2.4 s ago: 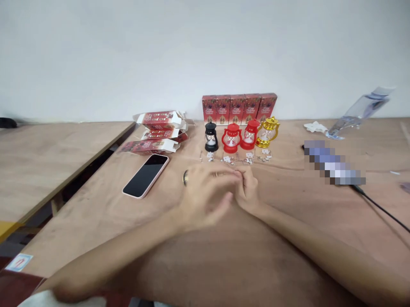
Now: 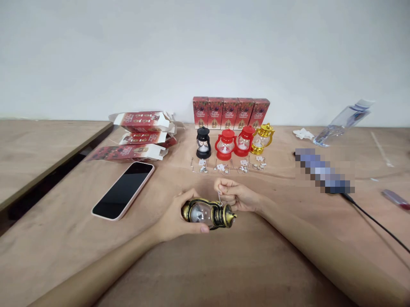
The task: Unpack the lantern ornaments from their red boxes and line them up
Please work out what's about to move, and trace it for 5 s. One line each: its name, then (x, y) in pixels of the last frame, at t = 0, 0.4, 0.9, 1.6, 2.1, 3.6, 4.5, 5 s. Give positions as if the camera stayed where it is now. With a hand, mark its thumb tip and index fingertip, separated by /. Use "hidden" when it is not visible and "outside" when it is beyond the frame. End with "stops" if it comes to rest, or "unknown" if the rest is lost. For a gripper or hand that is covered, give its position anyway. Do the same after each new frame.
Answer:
bronze lantern ornament: (206, 213) (205, 208) (195, 192) (160, 175) (164, 176) (191, 192) (189, 193) (174, 179)
thin wire lantern handle: (220, 200) (223, 201) (222, 192) (214, 186) (202, 190) hidden hidden (203, 195)
left hand: (211, 230)/(199, 210) (212, 223)/(199, 200) (202, 199)/(190, 194) (148, 169)/(166, 175) (155, 170)/(168, 174) (169, 180)/(186, 180) (186, 193)/(195, 180) (167, 173)/(178, 170)
right hand: (219, 188)/(223, 193) (218, 188)/(222, 193) (224, 178)/(224, 185) (217, 179)/(218, 182) (207, 198)/(200, 186) (213, 198)/(211, 197) (213, 196)/(209, 200) (216, 193)/(213, 197)

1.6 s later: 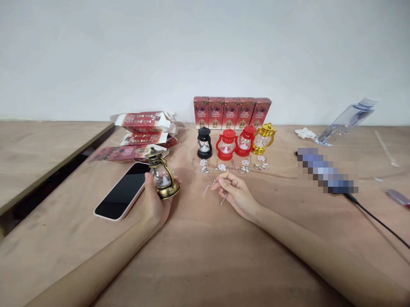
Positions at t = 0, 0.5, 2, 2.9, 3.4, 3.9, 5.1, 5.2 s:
bronze lantern ornament: (161, 176) (166, 176) (193, 193) (191, 193) (176, 179) stops
thin wire lantern handle: (215, 186) (203, 191) hidden hidden (204, 195) (205, 209) (200, 210) (200, 210)
left hand: (150, 170)/(167, 175) (156, 171)/(170, 174) (171, 181)/(187, 180) (188, 193)/(196, 181) (168, 173)/(179, 170) (162, 169)/(175, 167) stops
right hand: (218, 179)/(219, 182) (209, 198)/(201, 187) (215, 198)/(213, 198) (215, 197)/(211, 200) (218, 193)/(215, 197) (206, 205)/(209, 210) (201, 199)/(202, 198) (200, 199)/(203, 201)

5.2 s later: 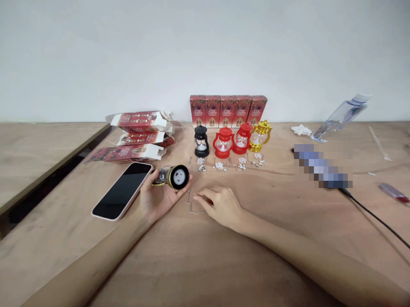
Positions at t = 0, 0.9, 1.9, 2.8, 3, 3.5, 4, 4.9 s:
bronze lantern ornament: (170, 177) (179, 182) (176, 178) (176, 181) (176, 180) (176, 179) (177, 179) (172, 178)
round white battery cover: (179, 177) (197, 188) (194, 180) (191, 185) (190, 183) (192, 182) (194, 182) (196, 201)
left hand: (161, 170)/(170, 169) (178, 180)/(186, 175) (177, 176)/(181, 171) (173, 175)/(181, 173) (173, 174)/(181, 170) (175, 175)/(181, 171) (174, 173)/(181, 170) (166, 169)/(175, 170)
right hand: (197, 198)/(201, 200) (202, 194)/(200, 198) (199, 185)/(199, 193) (191, 188)/(194, 182) (191, 187)/(190, 181) (191, 185)/(192, 181) (198, 182)/(193, 182) (191, 202)/(196, 200)

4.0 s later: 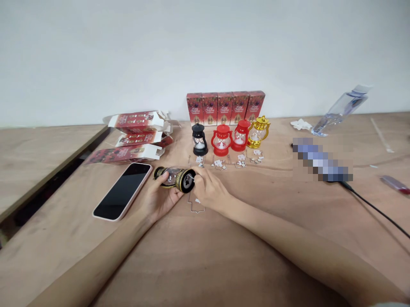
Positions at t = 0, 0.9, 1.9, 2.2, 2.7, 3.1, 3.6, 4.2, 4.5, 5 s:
round white battery cover: (192, 180) (194, 199) stops
left hand: (172, 172)/(179, 169) (164, 169)/(173, 169) (175, 179)/(188, 175) (176, 177)/(186, 173) (174, 180)/(182, 172) (174, 181)/(183, 173) (172, 179)/(182, 171) (175, 182)/(183, 175) (174, 180)/(183, 174) (171, 178)/(187, 171)
right hand: (196, 180)/(191, 180) (189, 200)/(195, 198) (193, 189)/(194, 189) (193, 185)/(196, 188) (197, 181)/(197, 185) (196, 182)/(197, 185) (197, 183)/(194, 186) (196, 182)/(196, 186) (196, 184)/(196, 187) (199, 184)/(194, 185)

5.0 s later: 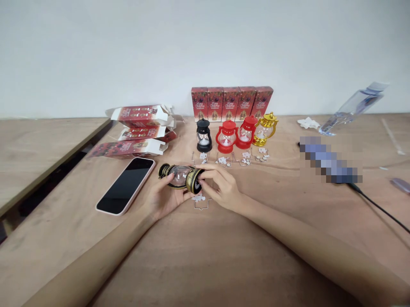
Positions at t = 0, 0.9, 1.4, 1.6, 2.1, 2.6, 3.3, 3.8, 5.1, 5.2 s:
left hand: (175, 173)/(191, 167) (180, 178)/(189, 163) (181, 182)/(186, 162) stops
right hand: (204, 181)/(198, 181) (206, 176)/(202, 176) (206, 176)/(203, 180) (206, 177)/(204, 181) (208, 174)/(207, 177) (206, 174)/(201, 175) (205, 175)/(205, 176) stops

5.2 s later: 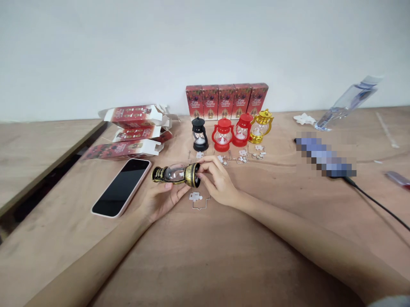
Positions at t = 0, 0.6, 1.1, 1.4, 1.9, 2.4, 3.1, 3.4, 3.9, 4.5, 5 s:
bronze lantern ornament: (177, 175) (169, 166) (166, 166) (166, 166) (166, 167) (167, 167) (174, 163) (190, 165) stops
closed red lantern box: (194, 101) (194, 101) (194, 101) (194, 101) (194, 101) (194, 101) (194, 101) (194, 101) (194, 101) (195, 103) (203, 43)
left hand: (175, 183)/(182, 166) (163, 168)/(170, 158) (149, 162)/(172, 162) (149, 161)/(172, 162) (148, 161)/(171, 162) (150, 163)/(171, 162) (188, 164)/(174, 157) (205, 175)/(190, 157) (203, 180)/(193, 159) (203, 208)/(197, 206) (202, 205)/(195, 196)
right hand: (201, 173)/(200, 176) (197, 186)/(200, 188) (220, 168)/(212, 162) (225, 171)/(215, 162) (228, 180)/(214, 169) (219, 192)/(199, 188) (199, 212)/(199, 175) (201, 195)/(203, 170) (222, 156)/(218, 142) (192, 101)/(195, 88) (206, 49)/(222, 19)

